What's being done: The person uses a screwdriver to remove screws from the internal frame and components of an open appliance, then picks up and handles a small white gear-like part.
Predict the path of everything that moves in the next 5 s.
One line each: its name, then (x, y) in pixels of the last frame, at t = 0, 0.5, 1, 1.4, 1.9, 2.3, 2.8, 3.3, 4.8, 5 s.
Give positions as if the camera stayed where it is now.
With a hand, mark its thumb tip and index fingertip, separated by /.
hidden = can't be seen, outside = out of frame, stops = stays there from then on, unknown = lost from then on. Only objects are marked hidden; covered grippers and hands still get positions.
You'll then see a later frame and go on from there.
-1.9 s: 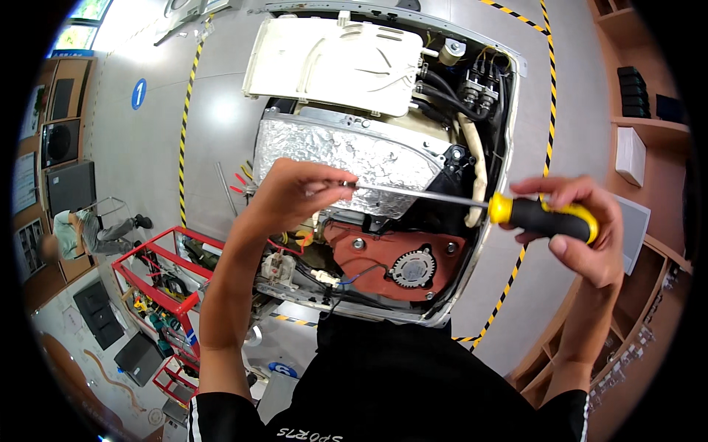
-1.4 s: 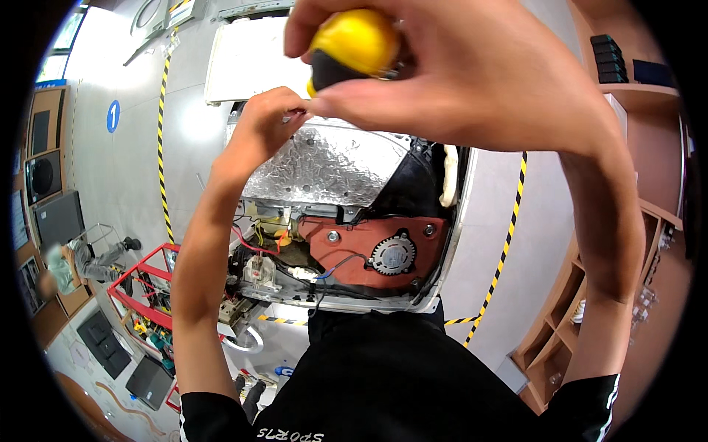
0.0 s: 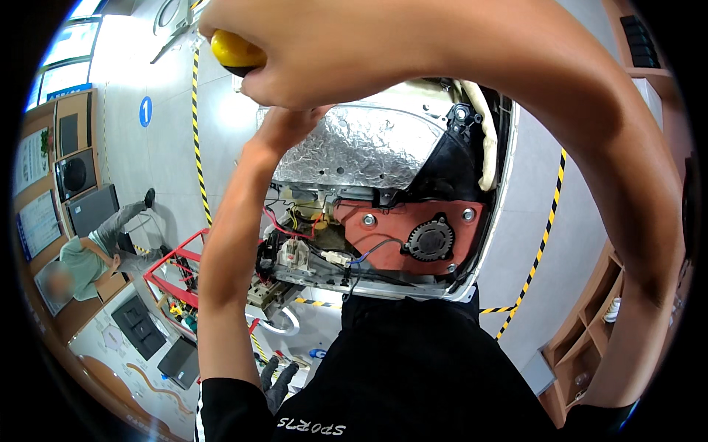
yellow and black screwdriver: (237, 53) (249, 65) (280, 35) (288, 41) outside (486, 56) (547, 199) (512, 222) (500, 229) (497, 224)
left hand: (332, 101)/(333, 93) (334, 104)/(329, 90) (337, 102)/(334, 94) (331, 101)/(332, 85) (324, 98)/(318, 92) (318, 115)/(326, 104) (316, 121)/(320, 110) (321, 130)/(328, 118) (371, 208)/(378, 194) (367, 203)/(375, 191)
right hand: (322, 91)/(322, 77) (332, 112)/(327, 78) (344, 104)/(387, 67) (367, 89)/(377, 55) (424, 49)/(417, 7) (550, 60)/(548, 33) (580, 196)/(578, 186) (543, 223)/(543, 214) (536, 231)/(537, 220) (531, 224)/(533, 215)

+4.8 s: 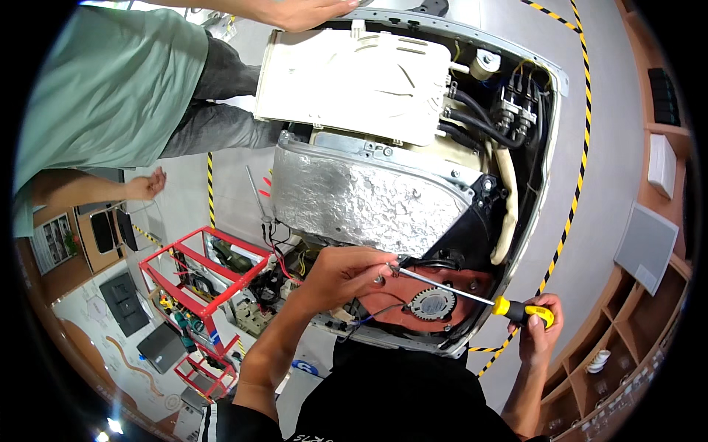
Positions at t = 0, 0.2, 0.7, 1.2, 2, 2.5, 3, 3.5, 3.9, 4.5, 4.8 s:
yellow and black screwdriver: (501, 306) (499, 301) (503, 303) (498, 327) (476, 360) (428, 376) (395, 374) (422, 372) (450, 378) (445, 382) (424, 382)
small metal screw: (394, 267) (389, 262) (387, 270) (369, 306) (356, 348) (307, 352) (303, 339) (341, 354) (372, 372) (368, 383) (344, 374)
left hand: (383, 271)/(391, 258) (379, 265)/(390, 255) (374, 273)/(384, 265) (361, 307)/(372, 298) (351, 353)/(357, 346) (310, 358)/(320, 353) (302, 345)/(314, 337) (338, 359)/(352, 351) (371, 377)/(380, 363) (359, 385)/(366, 377) (336, 377)/(345, 368)
right hand: (534, 315)/(537, 301) (531, 309)/(535, 296) (536, 312)/(540, 297) (523, 343)/(537, 320) (512, 367)/(500, 353) (460, 386)/(443, 384) (402, 397)/(411, 380) (428, 392)/(438, 375) (458, 388)/(462, 379) (456, 389)/(457, 381) (432, 391)/(435, 384)

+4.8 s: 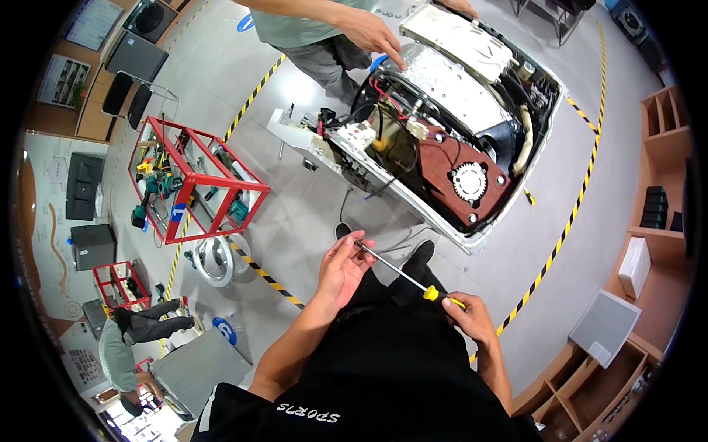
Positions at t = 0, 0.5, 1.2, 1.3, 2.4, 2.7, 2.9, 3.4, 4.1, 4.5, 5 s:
yellow and black screwdriver: (430, 293) (342, 270) (307, 244) (303, 233) (375, 243) (426, 245) (446, 241) (465, 241) (472, 233) (479, 235) (484, 236)
small metal screw: (356, 241) (286, 222) (253, 195) (245, 188) hidden hidden hidden hidden (365, 163) (379, 152) (387, 150)
left hand: (346, 240)/(360, 234) (275, 214)/(286, 213) (245, 190)/(256, 188) (236, 182)/(248, 179) (287, 181)/(296, 179) (324, 193)/(337, 183) (347, 189)/(362, 178) (364, 192)/(378, 179) (367, 173)/(373, 163) (377, 159)/(388, 153) (381, 151)/(395, 150)
right hand: (441, 301)/(437, 306) (346, 284)/(361, 280) (308, 258)/(327, 256) (305, 245)/(322, 243) (407, 266)/(410, 254) (455, 267)/(465, 254) (474, 265)/(484, 251) (503, 259)/(503, 249) (516, 249)/(512, 238) (522, 252)/(517, 240) (526, 254)/(520, 243)

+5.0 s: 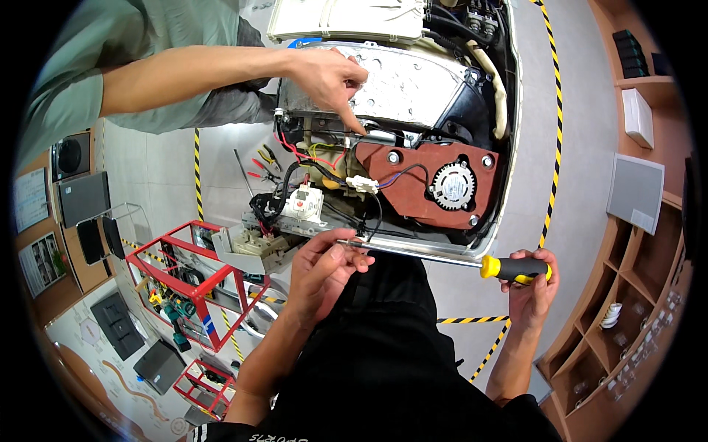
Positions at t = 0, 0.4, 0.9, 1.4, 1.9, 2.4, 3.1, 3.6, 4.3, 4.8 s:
yellow and black screwdriver: (491, 266) (505, 254) (469, 196) (397, 172) (377, 174) (350, 156) (330, 117) (322, 121) (337, 113) (352, 106)
small metal screw: (341, 241) (360, 221) (354, 158) (330, 144) hidden hidden hidden hidden hidden hidden
left hand: (335, 250)/(351, 231) (351, 240)/(366, 218) (374, 225)/(376, 202) (397, 205)/(384, 160) (397, 203)/(381, 152) (373, 168)/(367, 136) (369, 123)/(366, 110) (370, 123)/(367, 114) stops
right hand: (543, 279)/(534, 252) (554, 267)/(546, 244) (511, 227)/(528, 196) (416, 207)/(427, 177) (393, 209)/(392, 182) (369, 180)/(359, 146) (376, 145)/(404, 119) (343, 132)/(367, 113) (356, 127)/(440, 133) (366, 120)/(409, 108)

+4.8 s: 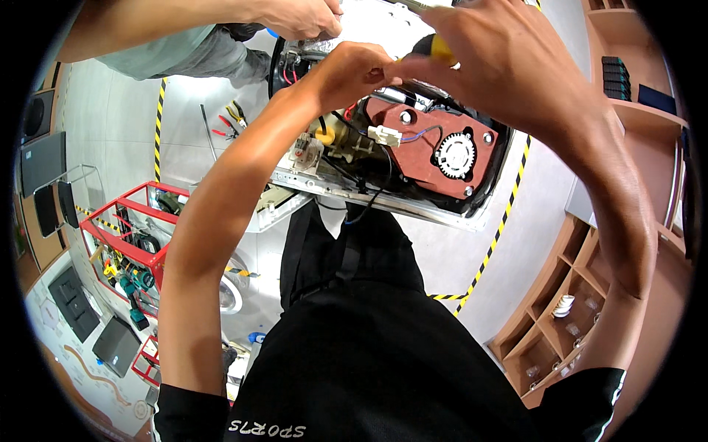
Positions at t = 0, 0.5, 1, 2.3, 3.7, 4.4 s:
yellow and black screwdriver: (431, 49) (400, 49) (411, 62) (430, 60) (410, 65) (411, 64)
left hand: (396, 80)/(394, 73) (387, 78)/(388, 72) (394, 81)/(388, 72) (374, 84)/(380, 73) (428, 123)/(394, 96) (417, 119)/(387, 96)
right hand: (448, 65)/(485, 68) (468, 81)/(487, 82) (475, 90)/(486, 67) (436, 71)/(484, 68) (437, 71)/(426, 45) (438, 60)/(432, 26)

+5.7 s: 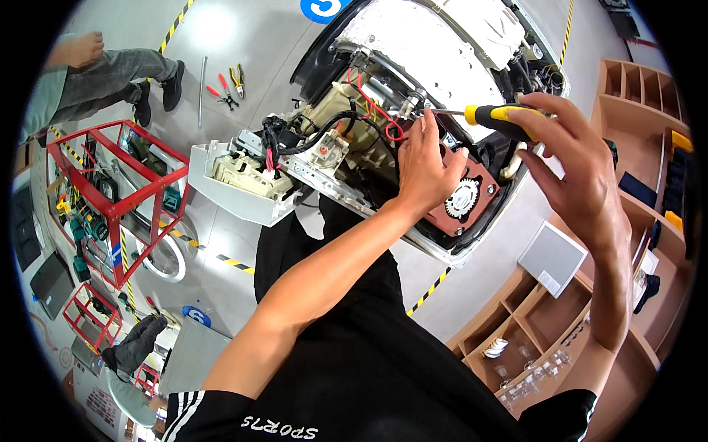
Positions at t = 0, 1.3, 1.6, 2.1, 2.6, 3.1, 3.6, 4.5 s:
yellow and black screwdriver: (482, 115) (489, 127) (488, 134) (490, 130) (491, 129) (479, 130) (485, 115) (481, 128)
left hand: (462, 154)/(425, 112) (467, 160)/(425, 110) (468, 162)/(423, 113) (469, 160)/(427, 110) (470, 164)/(429, 111) (465, 170)/(425, 116) stops
right hand: (520, 148)/(527, 115) (518, 160)/(529, 118) (514, 158)/(531, 133) (513, 147)/(531, 136) (511, 155)/(531, 131) (514, 155)/(511, 137) (506, 120)/(507, 96) (508, 146)/(485, 122)

